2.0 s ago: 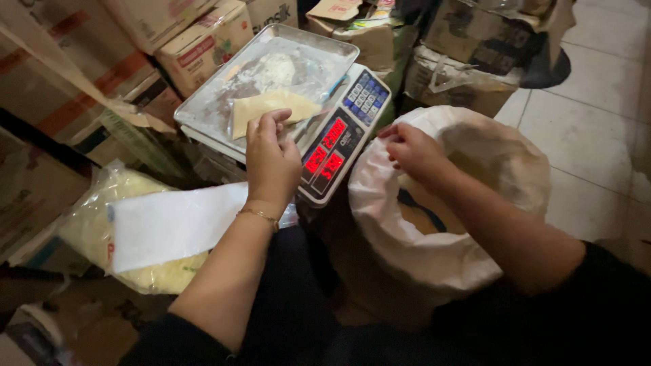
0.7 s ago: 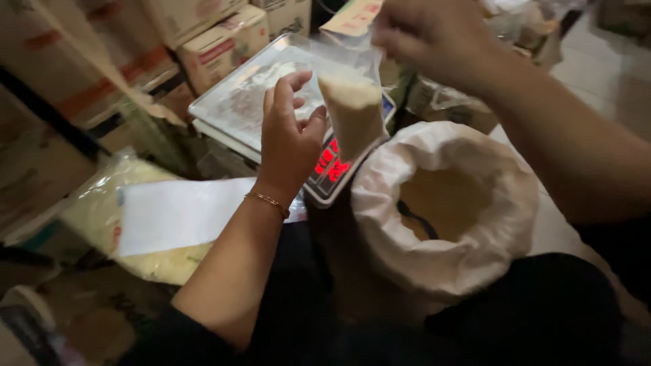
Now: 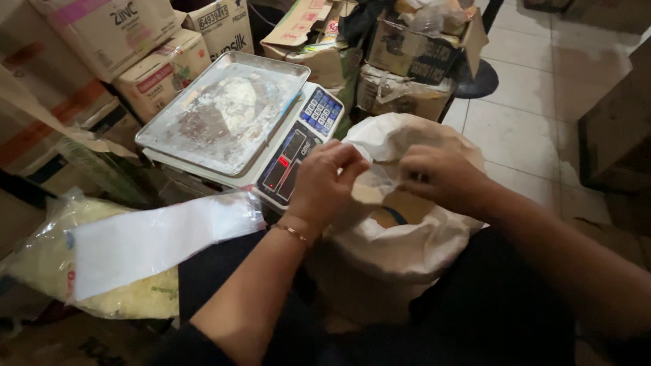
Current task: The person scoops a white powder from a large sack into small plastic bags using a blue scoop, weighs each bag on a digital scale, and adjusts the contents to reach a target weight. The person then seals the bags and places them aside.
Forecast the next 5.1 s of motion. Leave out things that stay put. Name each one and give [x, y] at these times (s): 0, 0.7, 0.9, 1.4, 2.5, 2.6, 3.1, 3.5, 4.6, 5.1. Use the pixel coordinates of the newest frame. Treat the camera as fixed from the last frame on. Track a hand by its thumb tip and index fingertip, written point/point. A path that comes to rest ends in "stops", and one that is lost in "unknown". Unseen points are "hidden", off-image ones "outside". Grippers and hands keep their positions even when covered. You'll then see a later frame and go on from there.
small plastic bag of pale powder: [368, 188] [377, 211] [375, 211] [378, 236] [392, 230] [399, 220] [385, 175] [384, 196] [385, 206] [377, 220]
left hand: [365, 165]/[357, 165] [379, 199]/[365, 193] [377, 196]/[369, 190] [391, 231]/[390, 202] [431, 171]/[438, 177] [439, 172]/[447, 175] [409, 184]/[410, 185] [428, 197]/[426, 200] [407, 188]/[402, 203] [404, 184]/[396, 202]
right hand: [398, 187]/[407, 182] [391, 200]/[400, 185] [384, 212]/[381, 183] [377, 215]/[370, 209] [390, 208]/[384, 186] [393, 198]/[390, 185] [378, 203]/[381, 195] [373, 203]/[371, 191] [416, 157]/[412, 162] [412, 190]/[420, 186]

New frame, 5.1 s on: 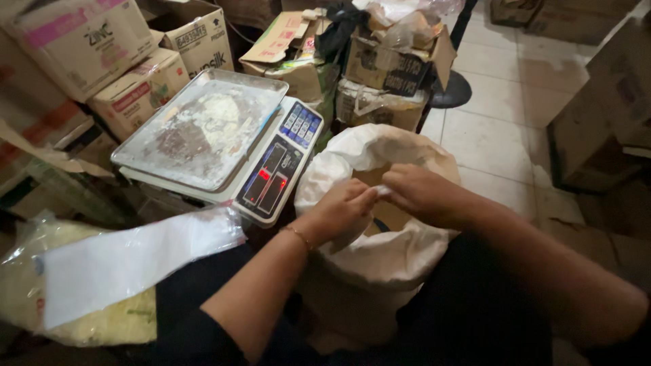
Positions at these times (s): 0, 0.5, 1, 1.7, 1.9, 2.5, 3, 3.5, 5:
small plastic bag of pale powder: [351, 230] [356, 207] [355, 213] [395, 156] [498, 100] [371, 201] [365, 240] stops
left hand: [375, 193]/[369, 211] [375, 178]/[367, 173] [392, 172]/[378, 165] [382, 143]/[380, 142] [412, 105]/[416, 106] [362, 150]/[369, 155] [364, 206]/[361, 204] [367, 203]/[368, 203] [368, 212]/[368, 206]
right hand: [382, 198]/[390, 194] [388, 176]/[388, 195] [389, 153]/[378, 167] [402, 164]/[394, 181] [412, 152]/[403, 166] [379, 155]/[377, 151] [370, 201]/[371, 200] [373, 206]/[375, 195] [374, 216]/[377, 208]

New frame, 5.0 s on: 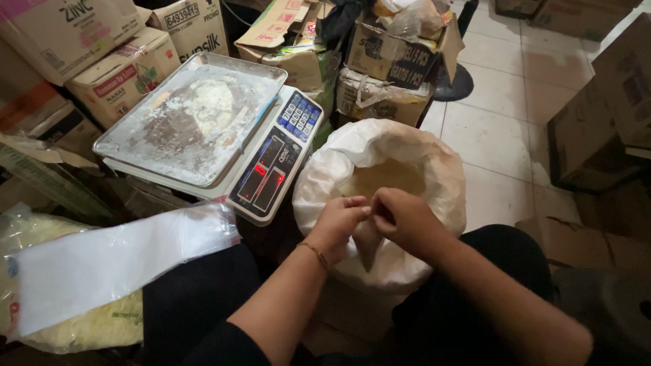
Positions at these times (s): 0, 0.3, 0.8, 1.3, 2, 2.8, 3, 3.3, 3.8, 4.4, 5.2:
small plastic bag of pale powder: [367, 242] [368, 245] [377, 239] [376, 249] [413, 183] [491, 180] [474, 188] [470, 187] [468, 194] hidden hidden
left hand: [368, 209]/[367, 203] [371, 205]/[374, 202] [385, 216]/[384, 222] [378, 214]/[386, 219] [377, 146]/[395, 145] [360, 225]/[355, 216] [357, 230]/[352, 220] [355, 228]/[353, 220] [348, 218]/[351, 211] [319, 230]/[326, 222] [323, 230]/[329, 221]
right hand: [376, 216]/[379, 208] [375, 218]/[379, 209] [387, 210]/[395, 207] [384, 205]/[381, 217] [419, 155]/[410, 142] [495, 175]/[495, 185] [477, 185]/[480, 196] [469, 195]/[476, 203] [479, 166]/[479, 158] [255, 215]/[235, 219] [208, 214]/[193, 213]

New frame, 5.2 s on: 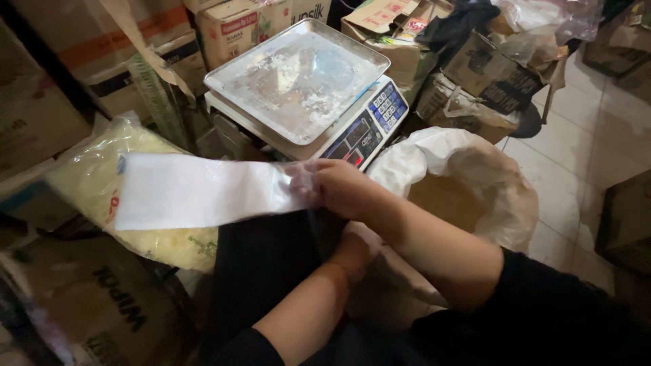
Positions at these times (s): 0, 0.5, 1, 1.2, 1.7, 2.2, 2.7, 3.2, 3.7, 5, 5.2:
small clear plastic bag: [300, 185] [293, 195] [396, 164] [442, 185] [456, 211] [487, 193] [499, 173] [486, 200] [485, 203] [420, 227] [422, 226]
left hand: [392, 228]/[397, 221] [394, 229]/[400, 222] [404, 189]/[417, 182] [403, 158]/[418, 155] [457, 184]/[458, 189] [454, 193]/[456, 203] [483, 161]/[465, 158] [485, 170]/[477, 187] [487, 185]/[472, 193] [394, 214]/[413, 210] [395, 214]/[416, 212]
right hand: [303, 179]/[288, 173] [296, 187]/[306, 182] [443, 144]/[446, 148] [479, 182]/[486, 188] [513, 190]/[465, 196] [533, 163]/[501, 170] [536, 161]/[541, 172] [506, 193]/[508, 186] [511, 196]/[506, 181] [471, 212]/[462, 205] [443, 210]/[446, 209]

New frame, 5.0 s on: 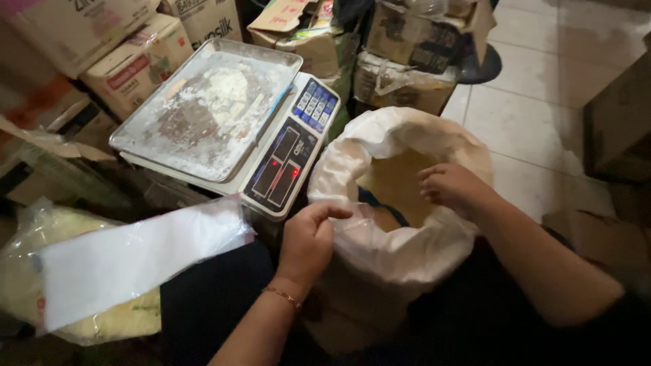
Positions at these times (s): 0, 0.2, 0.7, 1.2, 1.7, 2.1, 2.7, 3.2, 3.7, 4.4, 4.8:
small clear plastic bag: [356, 229] [359, 227] [365, 218] [361, 213] [354, 211] [353, 211] [370, 221] [352, 182] [399, 182] [398, 200] [392, 202]
clear plastic scoop: hidden hidden hidden hidden hidden hidden hidden [395, 181] [466, 149] [464, 143] [456, 131]
left hand: [324, 224]/[345, 213] [328, 222]/[349, 213] [339, 215]/[355, 206] [334, 208]/[349, 199] [326, 204]/[340, 194] [326, 207]/[342, 197] [341, 220]/[357, 209] [333, 175]/[348, 157] [382, 160]/[386, 152] [402, 162]/[399, 151] [398, 163]/[397, 153]
right hand: [426, 185]/[418, 178] [411, 184]/[415, 182] [401, 177]/[408, 175] [398, 181]/[402, 177] [373, 187]/[376, 183] [362, 209]/[358, 203] [359, 217]/[353, 202] [418, 199]/[423, 173] [503, 179]/[510, 141] [481, 160]/[487, 102] [472, 149]/[476, 76]

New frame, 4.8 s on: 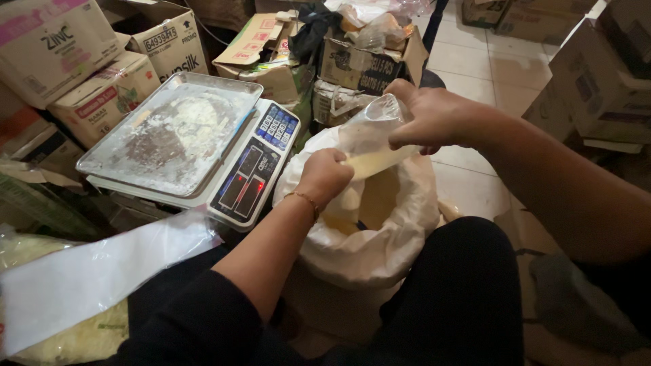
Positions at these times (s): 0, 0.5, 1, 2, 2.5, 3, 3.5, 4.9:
small clear plastic bag: [344, 203] [345, 199] [344, 198] [357, 164] [181, 108] [184, 142] [186, 145] [187, 140]
clear plastic scoop: [380, 134] [383, 159] [373, 148] hidden hidden hidden hidden hidden
left hand: [345, 170]/[345, 162] [344, 169]/[344, 170] [345, 171]/[349, 164] [319, 224]/[317, 212] [312, 246]/[315, 229] [315, 250]/[317, 231] [303, 235]/[303, 219] [204, 138]/[191, 107]
right hand: [391, 146]/[391, 92] [397, 177]/[402, 129] [368, 180]/[344, 173] [364, 122]/[362, 136] [179, 52]/[181, 68] [222, 111]/[218, 123] [329, 165]/[333, 174] [296, 146]/[300, 150]

